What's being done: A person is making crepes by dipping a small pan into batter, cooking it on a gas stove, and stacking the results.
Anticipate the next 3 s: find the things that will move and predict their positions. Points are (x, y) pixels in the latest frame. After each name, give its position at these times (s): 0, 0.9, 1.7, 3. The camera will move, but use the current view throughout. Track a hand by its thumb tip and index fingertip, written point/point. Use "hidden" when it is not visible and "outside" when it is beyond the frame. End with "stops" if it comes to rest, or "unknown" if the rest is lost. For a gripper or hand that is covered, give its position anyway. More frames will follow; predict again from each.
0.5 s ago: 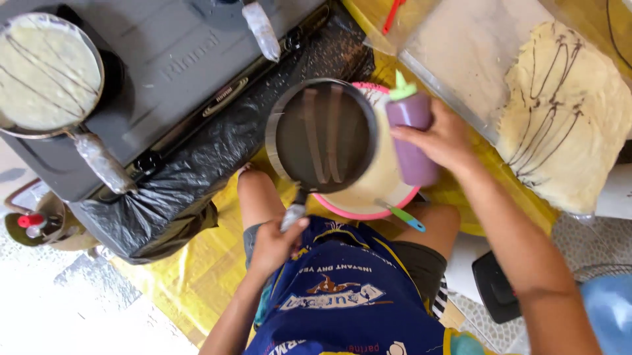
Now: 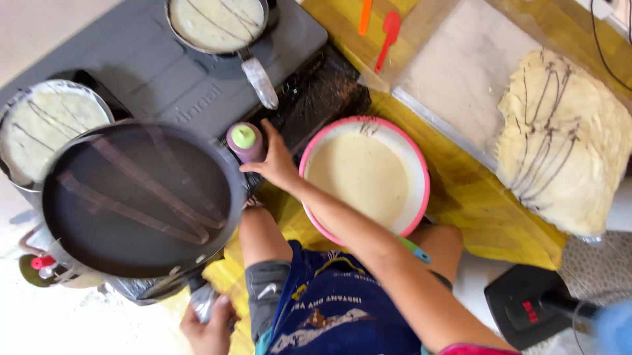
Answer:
small black frying pan: (143, 200) (355, 168) (341, 150) (391, 175)
ladle with green handle: (407, 245) (442, 202) (424, 165) (447, 180)
left hand: (223, 300)/(221, 301) (321, 215)/(295, 219) (317, 200)/(314, 217) (351, 229)/(342, 238)
right hand: (241, 169)/(266, 122) (473, 215)/(474, 216) (457, 204)/(455, 184) (460, 228)/(468, 208)

